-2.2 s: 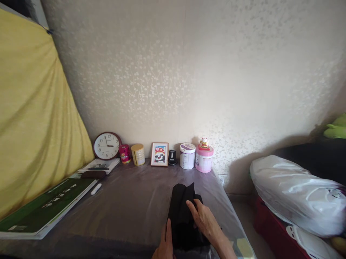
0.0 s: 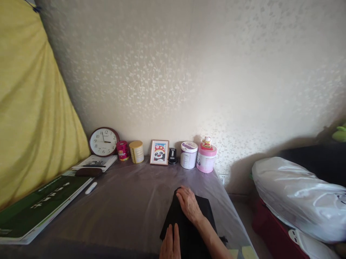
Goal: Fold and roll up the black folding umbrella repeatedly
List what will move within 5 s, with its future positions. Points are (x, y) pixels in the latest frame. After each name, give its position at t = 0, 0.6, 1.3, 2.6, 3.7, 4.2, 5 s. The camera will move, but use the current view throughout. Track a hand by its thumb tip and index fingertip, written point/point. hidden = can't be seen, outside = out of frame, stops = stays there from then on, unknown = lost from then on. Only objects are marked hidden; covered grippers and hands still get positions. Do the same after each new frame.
right hand: (179, 195)/(175, 194) (206, 200)/(207, 195) (193, 207)/(191, 204) (169, 210)/(165, 215) (183, 189)/(180, 186) (210, 208)/(207, 210) (181, 193)/(179, 194)

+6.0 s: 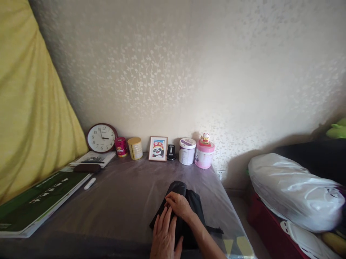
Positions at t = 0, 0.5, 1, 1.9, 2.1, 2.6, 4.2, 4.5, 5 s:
left hand: (176, 233)/(177, 217) (174, 236)/(175, 226) (170, 240)/(175, 235) (167, 248)/(172, 217) (164, 247)/(169, 216) (165, 249)/(170, 216) (166, 245)/(169, 225) (163, 255)/(171, 218) (160, 255)/(167, 217)

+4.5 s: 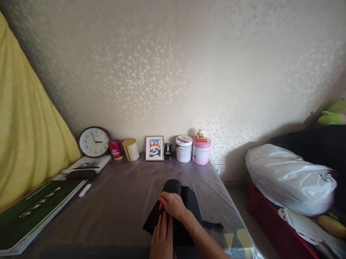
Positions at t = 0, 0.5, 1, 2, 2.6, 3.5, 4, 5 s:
left hand: (164, 255)/(171, 217) (162, 255)/(167, 217) (162, 247)/(164, 214) (164, 247)/(165, 213) (164, 249)/(165, 216) unknown
right hand: (161, 198)/(158, 202) (166, 192)/(161, 193) (185, 199)/(182, 192) (193, 194)/(191, 194) (173, 183)/(172, 182) (162, 195)/(158, 198) (161, 203)/(157, 205) (182, 191)/(176, 185)

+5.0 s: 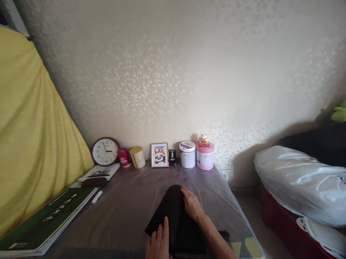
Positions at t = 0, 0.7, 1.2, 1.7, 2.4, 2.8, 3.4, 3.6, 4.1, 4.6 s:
black folding umbrella: (174, 219) (175, 216) (179, 221) (184, 218) stops
left hand: (159, 258)/(166, 219) (153, 241)/(157, 232) (165, 250)/(166, 239) (169, 252)/(165, 222) (173, 258)/(166, 222) outside/(169, 224) (174, 250)/(173, 227) (175, 247)/(176, 225) (173, 246)/(175, 239) outside/(172, 225)
right hand: (187, 198)/(181, 192) (203, 201)/(197, 201) unknown

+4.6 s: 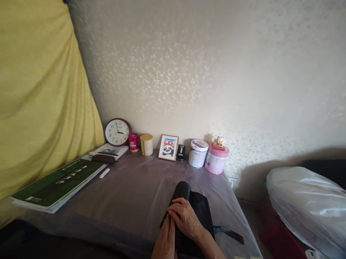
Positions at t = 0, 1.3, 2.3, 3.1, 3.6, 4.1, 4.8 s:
left hand: (167, 252)/(172, 219) (169, 256)/(172, 217) outside/(171, 219) (175, 242)/(177, 223) (172, 245)/(175, 217) (174, 242)/(174, 216) (169, 254)/(173, 215)
right hand: (171, 209)/(166, 212) (204, 204)/(204, 204) (183, 188)/(181, 187) (171, 199)/(167, 201) (175, 199)/(169, 200) (196, 187)/(194, 184) (199, 201)/(198, 206)

